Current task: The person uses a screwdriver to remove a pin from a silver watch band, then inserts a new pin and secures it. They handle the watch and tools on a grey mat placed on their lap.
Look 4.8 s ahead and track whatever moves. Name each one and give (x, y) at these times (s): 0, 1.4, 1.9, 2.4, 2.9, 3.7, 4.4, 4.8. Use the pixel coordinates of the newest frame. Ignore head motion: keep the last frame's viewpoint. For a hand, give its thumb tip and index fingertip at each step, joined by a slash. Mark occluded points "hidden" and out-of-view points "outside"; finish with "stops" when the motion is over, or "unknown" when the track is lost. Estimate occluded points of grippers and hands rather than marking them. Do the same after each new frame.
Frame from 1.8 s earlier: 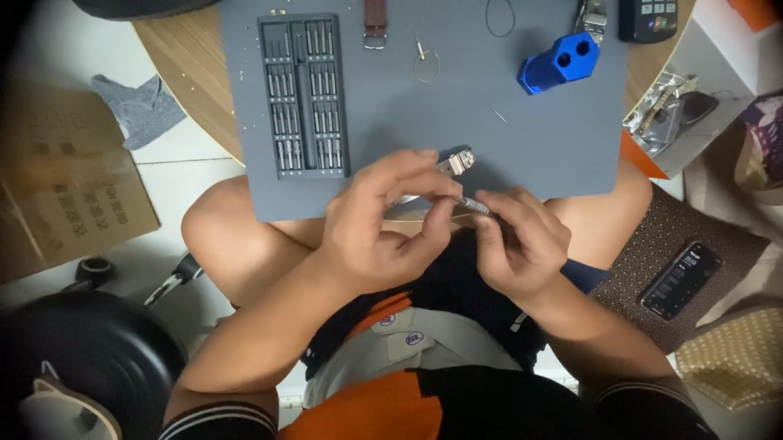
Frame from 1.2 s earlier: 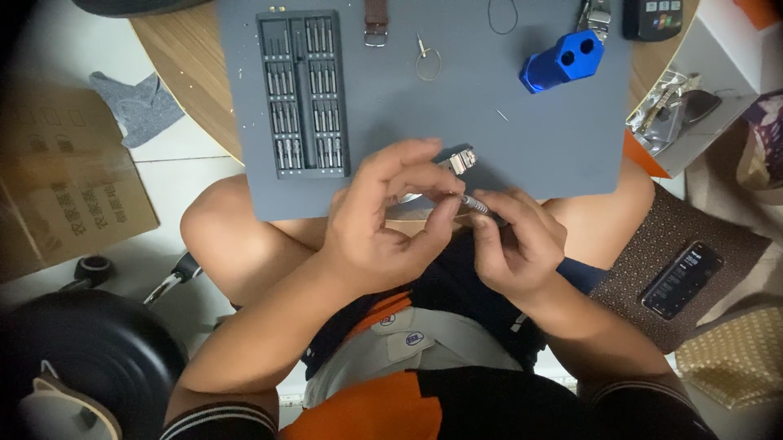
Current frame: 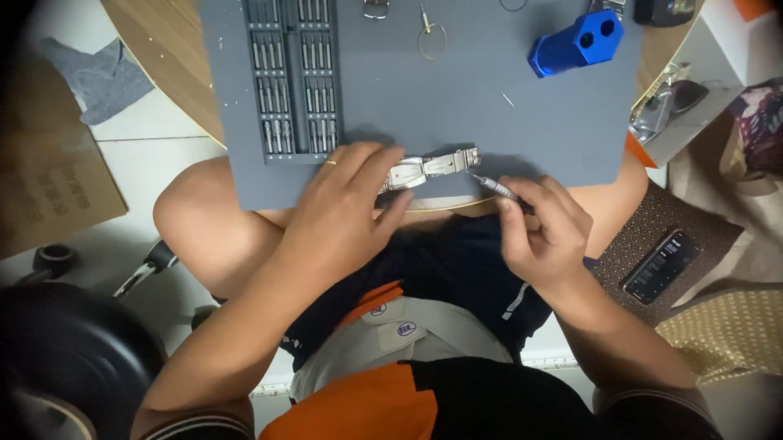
silver precision screwdriver: (505, 191) (466, 203) (464, 203) (463, 203) (474, 207) (452, 201) (450, 201) (491, 190)
left hand: (401, 193)/(400, 152) (390, 186)/(390, 175) (386, 204)/(386, 168) (387, 204)/(385, 168) (385, 201)/(384, 168) stops
right hand: (503, 195)/(507, 181) (473, 205)/(471, 191) (471, 205)/(471, 190) (471, 205)/(468, 188) (478, 212)/(477, 194) (471, 205)/(461, 190) (468, 205)/(460, 186) (499, 198)/(495, 180)

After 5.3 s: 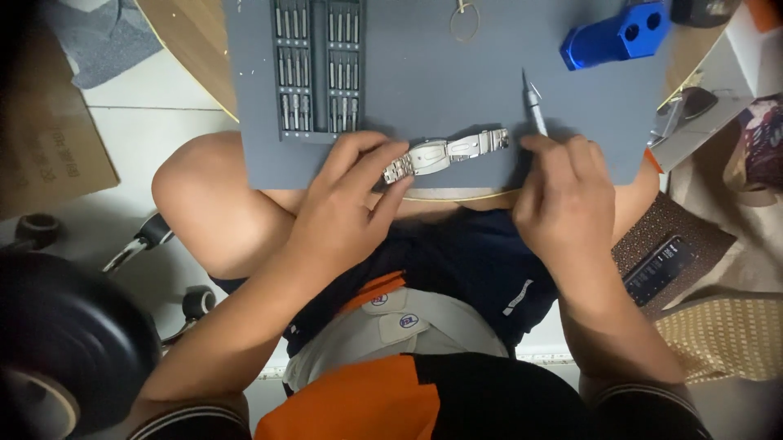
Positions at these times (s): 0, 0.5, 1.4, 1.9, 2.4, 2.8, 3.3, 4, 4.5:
silver precision screwdriver: (538, 120) (516, 120) (516, 120) (516, 120) (516, 120) (516, 120) (516, 120) (516, 120) (582, 162)
right hand: (541, 168)/(527, 137) (425, 186)/(436, 168) (419, 179)/(426, 165) (416, 181)/(423, 167) (418, 180)/(419, 167) (417, 178)/(420, 169) (418, 178)/(417, 167) (501, 170)/(512, 148) (587, 164)/(605, 144)

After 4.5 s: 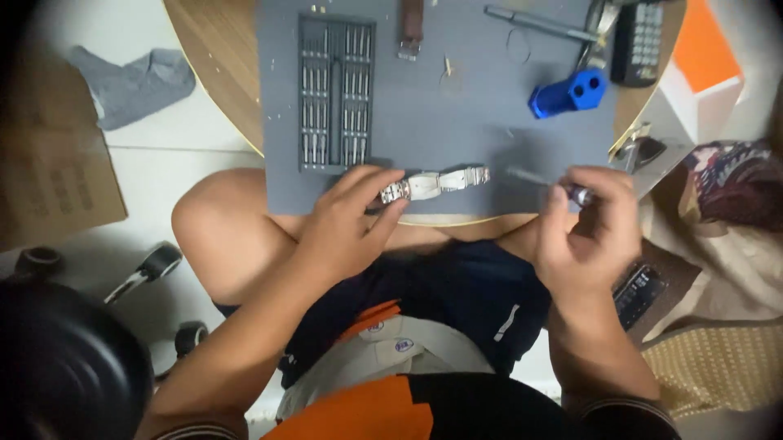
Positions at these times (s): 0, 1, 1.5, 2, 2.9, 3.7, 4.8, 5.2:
silver precision screwdriver: (551, 185) (447, 211) (447, 212) (447, 213) (444, 217) (440, 201) (459, 192) (455, 192)
right hand: (554, 186)/(567, 170) (460, 214)/(480, 199) (459, 214)/(477, 199) (461, 216)/(478, 202) (449, 217)/(464, 203) (438, 208)/(451, 184) (443, 202)/(505, 164) (442, 200)/(501, 162)

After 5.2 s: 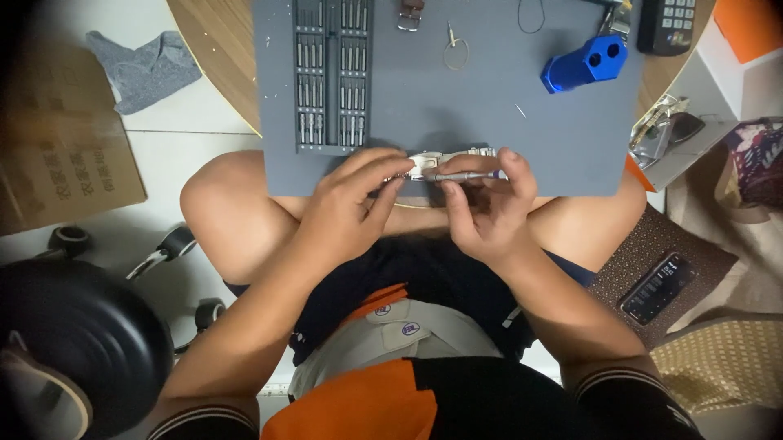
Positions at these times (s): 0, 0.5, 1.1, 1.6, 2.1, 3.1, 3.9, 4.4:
silver metal-band watch: (433, 161) (433, 163) (434, 162) (426, 161) (416, 161) (427, 166) stops
silver precision screwdriver: (458, 176) (457, 179) (423, 203) hidden hidden (432, 184) stops
left hand: (394, 180)/(415, 165) (395, 181)/(413, 166) (392, 182)/(407, 165) (388, 186)/(402, 166) (383, 190)/(396, 167) (387, 188)/(402, 166) stops
right hand: (444, 185)/(505, 143) (443, 186)/(501, 149) (409, 201)/(380, 185) (442, 195)/(439, 174) (423, 192)/(414, 168) (456, 190)/(455, 182) stops

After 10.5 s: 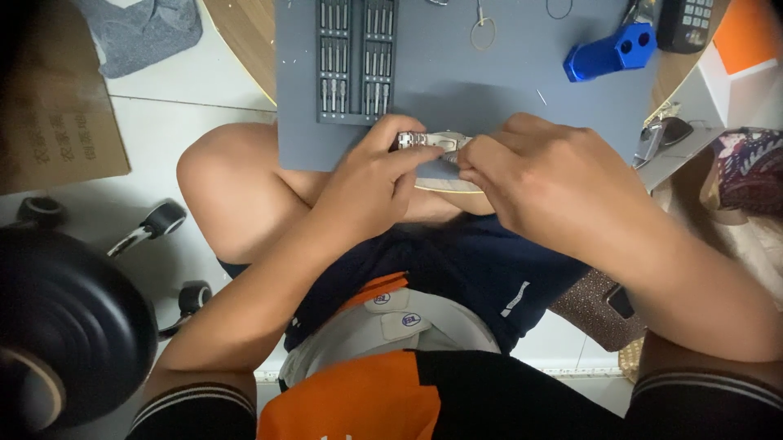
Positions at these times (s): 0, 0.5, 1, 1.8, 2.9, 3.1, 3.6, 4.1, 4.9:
silver metal-band watch: (447, 142) (447, 140) (447, 141) (425, 144) (420, 140) (420, 140) (432, 139) (468, 153) (484, 170)
silver precision screwdriver: (451, 159) (453, 156) (452, 157) hidden hidden hidden (438, 156) (578, 170) (590, 165)
left hand: (403, 172)/(439, 152) (405, 166)/(439, 151) (408, 167)/(440, 149) (408, 161)/(427, 115) (400, 161)/(405, 85) (400, 161)/(403, 85) (402, 158)/(406, 84) (436, 209)/(440, 171) (478, 182)/(490, 151)
right hand: (479, 162)/(484, 159) (479, 159)/(482, 157) (480, 161)/(483, 158) (464, 157)/(468, 144) (440, 160)/(460, 137) (443, 169)/(461, 137) (452, 157)/(487, 149) (586, 186)/(582, 169) (574, 171)/(580, 154)

